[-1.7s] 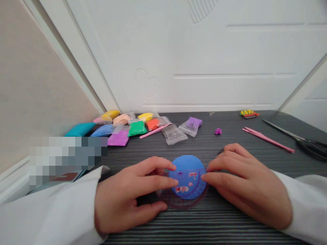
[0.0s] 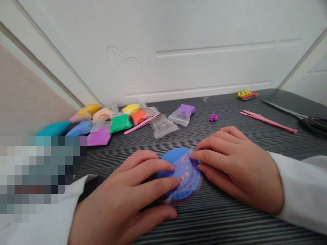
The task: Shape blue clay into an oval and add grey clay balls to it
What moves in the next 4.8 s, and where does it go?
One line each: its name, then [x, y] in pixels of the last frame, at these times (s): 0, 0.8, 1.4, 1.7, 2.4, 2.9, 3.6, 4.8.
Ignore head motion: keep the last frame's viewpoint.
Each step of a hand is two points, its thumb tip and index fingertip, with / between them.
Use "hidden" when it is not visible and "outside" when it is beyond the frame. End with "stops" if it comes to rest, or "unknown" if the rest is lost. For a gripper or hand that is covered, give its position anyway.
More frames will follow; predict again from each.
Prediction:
clear pink protractor: [183, 180] [187, 174] [187, 173] [180, 178] [176, 181] [177, 164] [173, 160] [175, 163]
left hand: [171, 203]/[184, 185] [176, 235]/[198, 191] [181, 232]/[197, 190] [169, 206]/[179, 168] [169, 200]/[153, 190] [156, 175]/[161, 169] [156, 151]/[155, 150] [158, 192]/[177, 178]
right hand: [202, 165]/[193, 161] [212, 183]/[191, 179] [215, 179]/[193, 178] [213, 174]/[189, 165] [198, 178]/[181, 147] [202, 189]/[184, 158] [199, 169]/[181, 158] [193, 173]/[183, 173]

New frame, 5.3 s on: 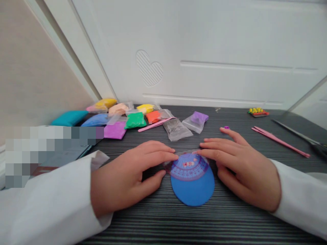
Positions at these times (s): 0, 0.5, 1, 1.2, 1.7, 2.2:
clear pink protractor: [189, 166] [191, 160] [186, 186] stops
left hand: [162, 170]/[180, 160] [161, 163]/[178, 158] [153, 184]/[179, 181] [154, 189]/[179, 186] [162, 199]/[181, 192] [153, 199]/[181, 195]
right hand: [219, 165]/[198, 155] [221, 162]/[200, 157] [215, 200]/[194, 198] [209, 206]/[193, 202] [212, 214]/[194, 209] [211, 205]/[194, 206]

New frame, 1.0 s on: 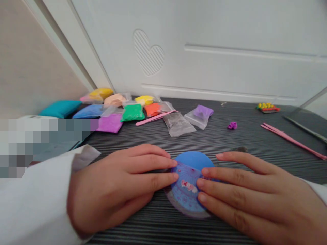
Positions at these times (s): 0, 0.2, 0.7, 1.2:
left hand: [151, 183]/[180, 181] [152, 189]/[180, 187] [160, 202]/[182, 193] [151, 201]/[182, 197]
right hand: [222, 207]/[197, 202] [214, 212]/[196, 206] [219, 224]/[197, 214] [217, 212]/[196, 211]

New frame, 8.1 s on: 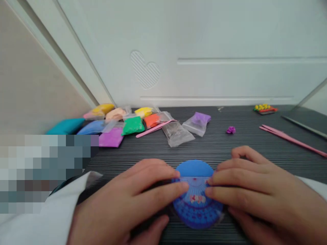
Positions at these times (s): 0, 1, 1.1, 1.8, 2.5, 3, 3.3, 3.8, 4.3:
clear pink protractor: [197, 200] hidden hidden [202, 176] [193, 173] [197, 169] [198, 169] [193, 174] [192, 171]
right hand: [227, 197]/[211, 199] outside/[222, 214] unknown

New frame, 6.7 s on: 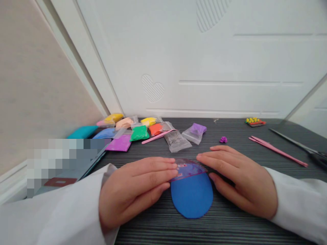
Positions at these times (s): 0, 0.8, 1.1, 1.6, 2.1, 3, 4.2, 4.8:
clear pink protractor: [187, 169] [229, 126] [224, 130] stops
grey clay lump: hidden [230, 164] [230, 164] [224, 160] [208, 151] [214, 136] [210, 132] [193, 141]
clear bag of grey clay: [176, 140] [176, 140] [176, 140] [176, 140] [177, 138] [177, 137] hidden [189, 120]
clear bag of light purple clay: [195, 133] [195, 133] [195, 133] [195, 133] [195, 133] [194, 132] [200, 121] [200, 121]
left hand: [162, 184]/[182, 177] [161, 184]/[180, 165] [162, 184]/[181, 167] [164, 184]/[183, 167] [171, 162]/[178, 150] [177, 149]/[175, 145] [208, 124]/[208, 124] [191, 142]/[188, 142]
right hand: [214, 175]/[196, 162] [246, 125]/[250, 129] [237, 140]/[238, 136] [227, 168]/[221, 163] [206, 156]/[214, 157] [203, 139]/[200, 134] [207, 135]/[203, 128] [194, 145]/[194, 137]

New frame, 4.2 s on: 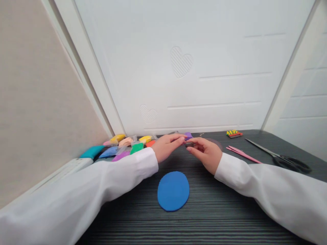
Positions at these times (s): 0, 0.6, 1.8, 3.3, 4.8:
grey clay lump: [189, 145] [175, 153] hidden hidden [173, 157]
left hand: [185, 139]/[189, 139] [173, 154]/[173, 154] [166, 148]/[169, 147] [172, 153]/[174, 151] [173, 159]/[174, 154]
right hand: [187, 148]/[185, 142] [176, 156]/[176, 150] [175, 160]/[174, 155] [205, 163]/[198, 157] [178, 158]/[176, 157]

